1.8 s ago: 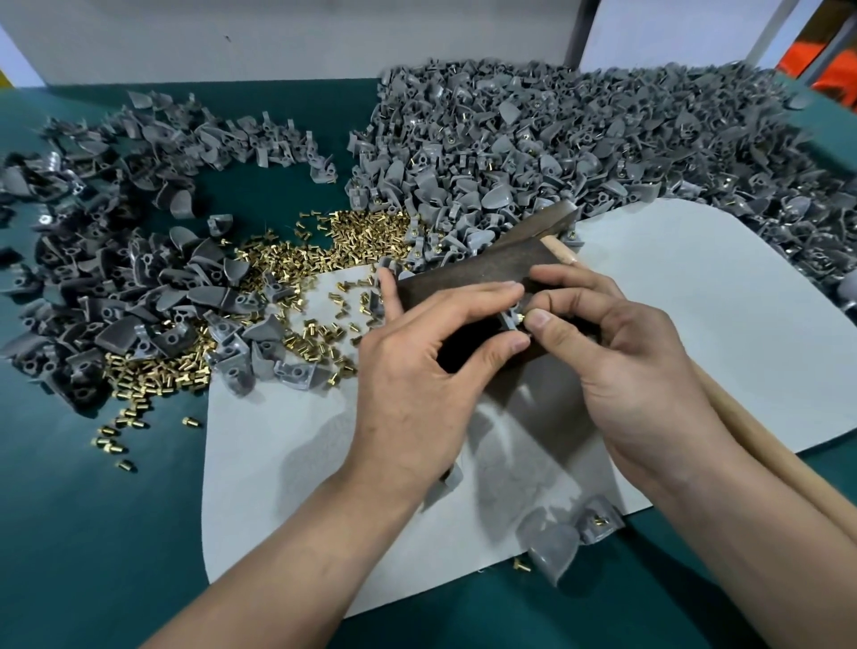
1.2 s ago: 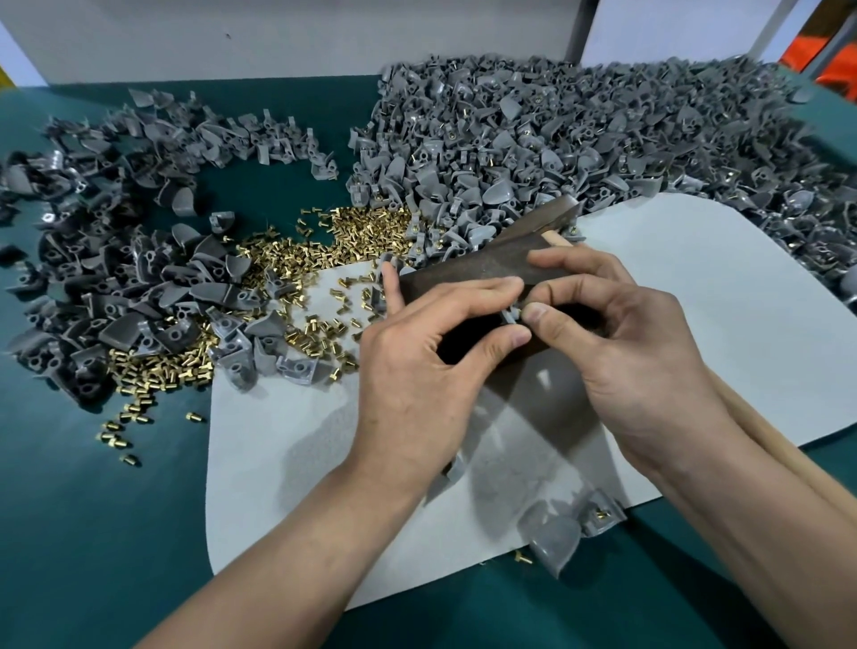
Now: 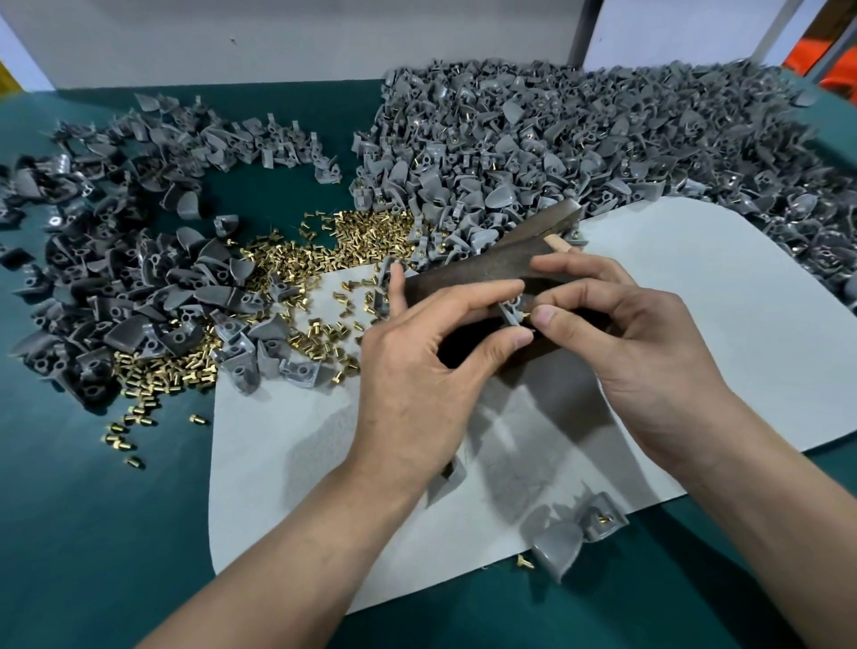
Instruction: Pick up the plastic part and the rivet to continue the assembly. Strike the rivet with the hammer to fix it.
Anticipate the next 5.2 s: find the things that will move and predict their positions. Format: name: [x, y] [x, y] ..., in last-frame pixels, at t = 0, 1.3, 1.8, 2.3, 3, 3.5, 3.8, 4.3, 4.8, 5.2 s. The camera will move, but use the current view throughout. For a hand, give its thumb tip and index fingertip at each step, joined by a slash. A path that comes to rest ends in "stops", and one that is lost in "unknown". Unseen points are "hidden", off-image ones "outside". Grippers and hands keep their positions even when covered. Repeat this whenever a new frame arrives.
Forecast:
hammer with wooden handle: [558, 244] [558, 244] [558, 244] [558, 244] [558, 244] [584, 271] [685, 203] [639, 258] [740, 161] [590, 297]
small gray plastic part: [513, 313] [512, 314] [512, 315] [511, 314] [502, 317] [497, 308] [498, 306] [500, 310] [495, 306] [481, 310]
small brass rivet: [526, 316] [524, 313] [524, 315] [523, 312] [518, 317] [496, 308] stops
left hand: [539, 331]/[527, 279] [539, 327]/[532, 278] [539, 327]/[531, 275] [543, 328]/[532, 277] [510, 324]/[505, 295] [480, 309]/[482, 306] stops
right hand: [525, 316]/[526, 322] [523, 307]/[525, 315] [521, 310]/[525, 320] [523, 311]/[525, 319] [513, 322]/[509, 308] [593, 299]/[571, 254] [679, 215]/[666, 206] [619, 281]/[583, 220] [705, 224]/[624, 162] [576, 309]/[540, 244]

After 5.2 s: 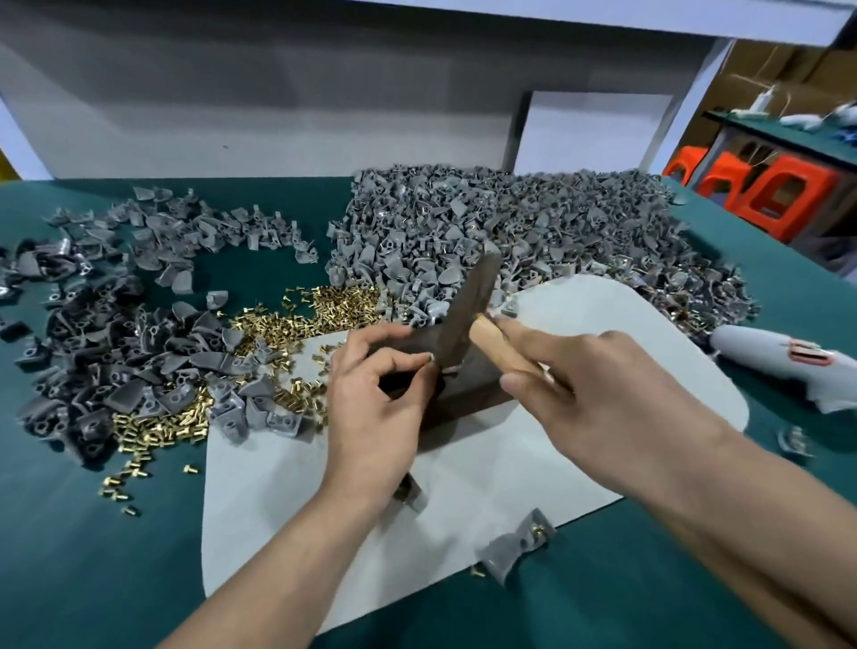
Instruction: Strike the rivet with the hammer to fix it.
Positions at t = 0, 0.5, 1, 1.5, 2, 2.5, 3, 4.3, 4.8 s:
hammer with wooden handle: [503, 351] [535, 318] [522, 338] [527, 345] [525, 352] [521, 342] [524, 353] [513, 370] [536, 345]
small gray plastic part: [437, 364] [449, 360] [450, 363] [448, 363] [448, 363] [447, 361] [449, 362] [445, 348] [440, 351]
left hand: [433, 361]/[439, 360] [436, 360]/[441, 358] [439, 363]/[436, 358] [434, 358]/[437, 352] [434, 360]/[435, 354] [432, 361]/[433, 354] [434, 364]/[436, 358] [451, 363]/[444, 319] [460, 362]/[438, 353]
right hand: [498, 359]/[474, 314] [530, 335]/[500, 283] [520, 344]/[488, 323] [525, 356]/[504, 367] [529, 363]/[504, 375] [521, 344]/[499, 345] [524, 359]/[500, 364] [491, 400]/[485, 335] [520, 386]/[502, 312]

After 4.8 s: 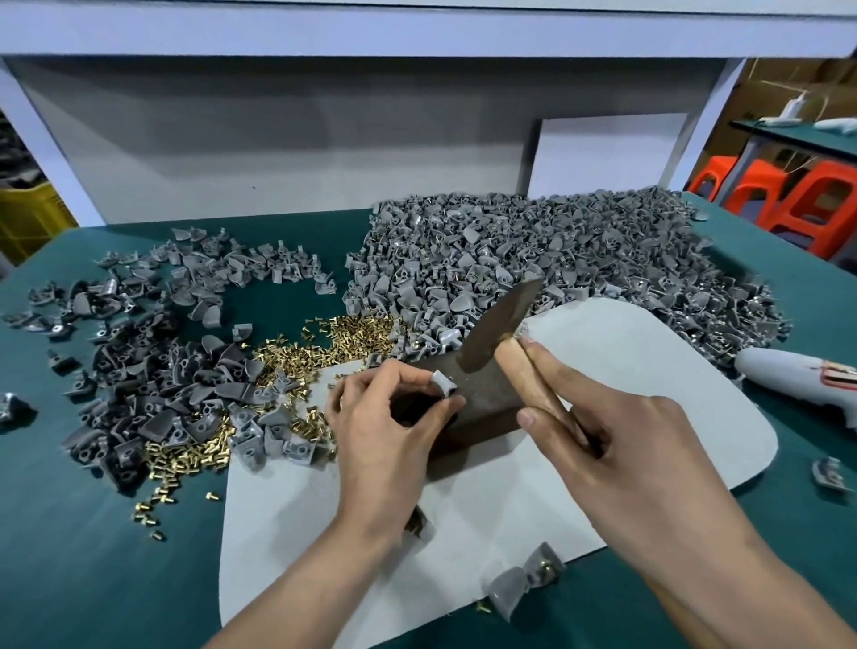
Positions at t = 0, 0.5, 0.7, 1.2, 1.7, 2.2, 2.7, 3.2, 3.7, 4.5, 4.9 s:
hammer with wooden handle: [530, 380] [512, 385] [513, 386] [510, 393] [541, 366] [535, 379] [537, 368] [530, 371] [533, 375] [557, 395] [543, 391]
left hand: [465, 393]/[441, 385] [466, 400]/[440, 397] [463, 398]/[440, 397] [463, 397]/[439, 397] [463, 396]/[452, 394] [457, 397]/[450, 397] [446, 388]/[447, 383] [448, 391]/[449, 390] [446, 395]/[447, 391] [447, 376]/[429, 368] [459, 393]/[451, 354]
right hand: [518, 420]/[499, 346] [499, 418]/[481, 344] [503, 420]/[486, 343] [496, 430]/[476, 348] [525, 411]/[508, 334] [516, 410]/[501, 336] [518, 394]/[502, 323] [510, 390]/[499, 324] [513, 392]/[496, 337] [548, 417]/[511, 361] [533, 416]/[505, 353]

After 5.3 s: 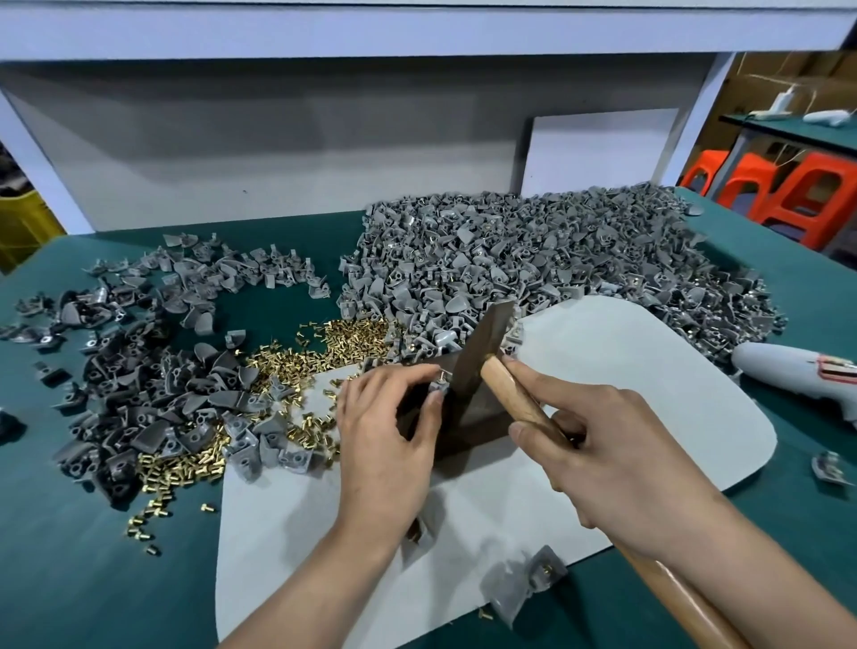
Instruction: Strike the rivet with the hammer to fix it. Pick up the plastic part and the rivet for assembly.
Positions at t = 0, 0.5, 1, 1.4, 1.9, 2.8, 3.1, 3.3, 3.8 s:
hammer with wooden handle: [517, 399] [539, 381] [536, 407] [561, 390] [543, 404] [527, 363] [521, 352] [518, 359] [506, 357]
small gray plastic part: [441, 383] [438, 385] [444, 393] [437, 396] [453, 378] [443, 361] stops
left hand: [443, 386]/[445, 364] [435, 389]/[428, 369] [453, 397]/[433, 376] [445, 380]/[454, 381] [455, 379]/[463, 360] [449, 371]/[452, 350] [446, 369]/[445, 354] [446, 365]/[442, 354] [440, 371]/[439, 358]
right hand: [507, 422]/[479, 358] [535, 390]/[514, 402] [527, 410]/[502, 407] [551, 392]/[530, 385] [530, 410]/[520, 360] [519, 379]/[496, 326] [506, 377]/[480, 324] [504, 382]/[477, 327] [493, 383]/[467, 321]

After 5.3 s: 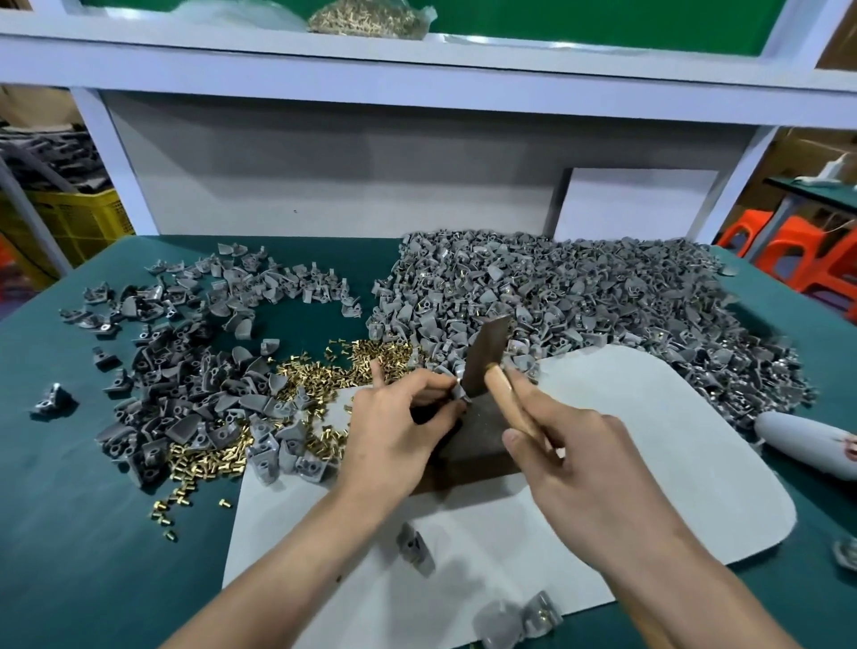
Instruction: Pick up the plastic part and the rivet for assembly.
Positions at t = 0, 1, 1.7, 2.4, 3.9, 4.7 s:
hammer with wooden handle: [516, 408] [528, 383] [523, 374] [523, 401] [669, 601] [669, 601]
small gray plastic part: [458, 392] [459, 391] [460, 389] [461, 389] [448, 410] [462, 412]
left hand: [463, 405]/[465, 389] [463, 403]/[463, 386] [463, 401]/[464, 379] [468, 403]/[464, 387] [466, 416]/[441, 405] [485, 407]/[493, 407]
right hand: [506, 416]/[489, 354] [515, 403]/[500, 341] [517, 397]/[494, 335] [508, 412]/[491, 345] [486, 415]/[495, 402] [487, 400]/[468, 391]

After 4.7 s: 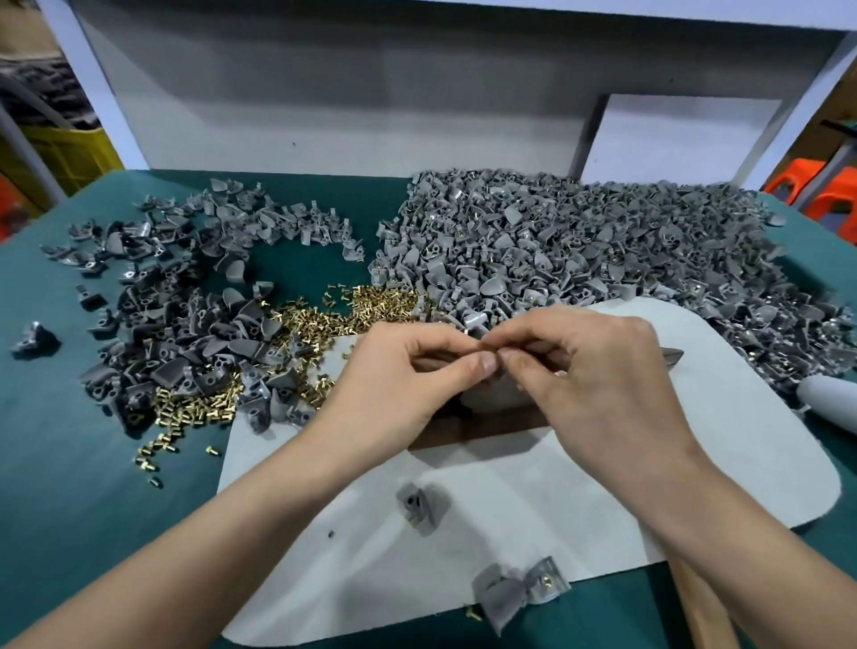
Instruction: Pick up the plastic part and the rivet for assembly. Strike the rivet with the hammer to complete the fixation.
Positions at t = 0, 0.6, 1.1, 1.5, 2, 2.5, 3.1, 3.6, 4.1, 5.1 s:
small gray plastic part: [467, 367] [478, 369] [467, 383] [462, 383] [466, 383] stops
small brass rivet: [492, 371] [498, 358] [470, 385] [461, 381] [462, 378] [462, 381] [463, 382] [459, 385] [465, 383] [469, 382]
left hand: [493, 362]/[502, 363] [476, 371]/[490, 354] [457, 379]/[460, 374] [459, 372]/[454, 376] [464, 379]/[457, 380] [464, 375]/[456, 377] [462, 373]/[454, 377] [459, 373]/[454, 377] [460, 372]/[456, 376] [457, 379]/[453, 379]
right hand: [495, 354]/[474, 344] [495, 360]/[501, 362] [465, 388]/[472, 385] [463, 379]/[467, 371] [463, 376]/[463, 370] [465, 379]/[464, 376] [462, 379]/[463, 373] [449, 379]/[455, 375] [464, 379]/[465, 378] [487, 327]/[474, 330]

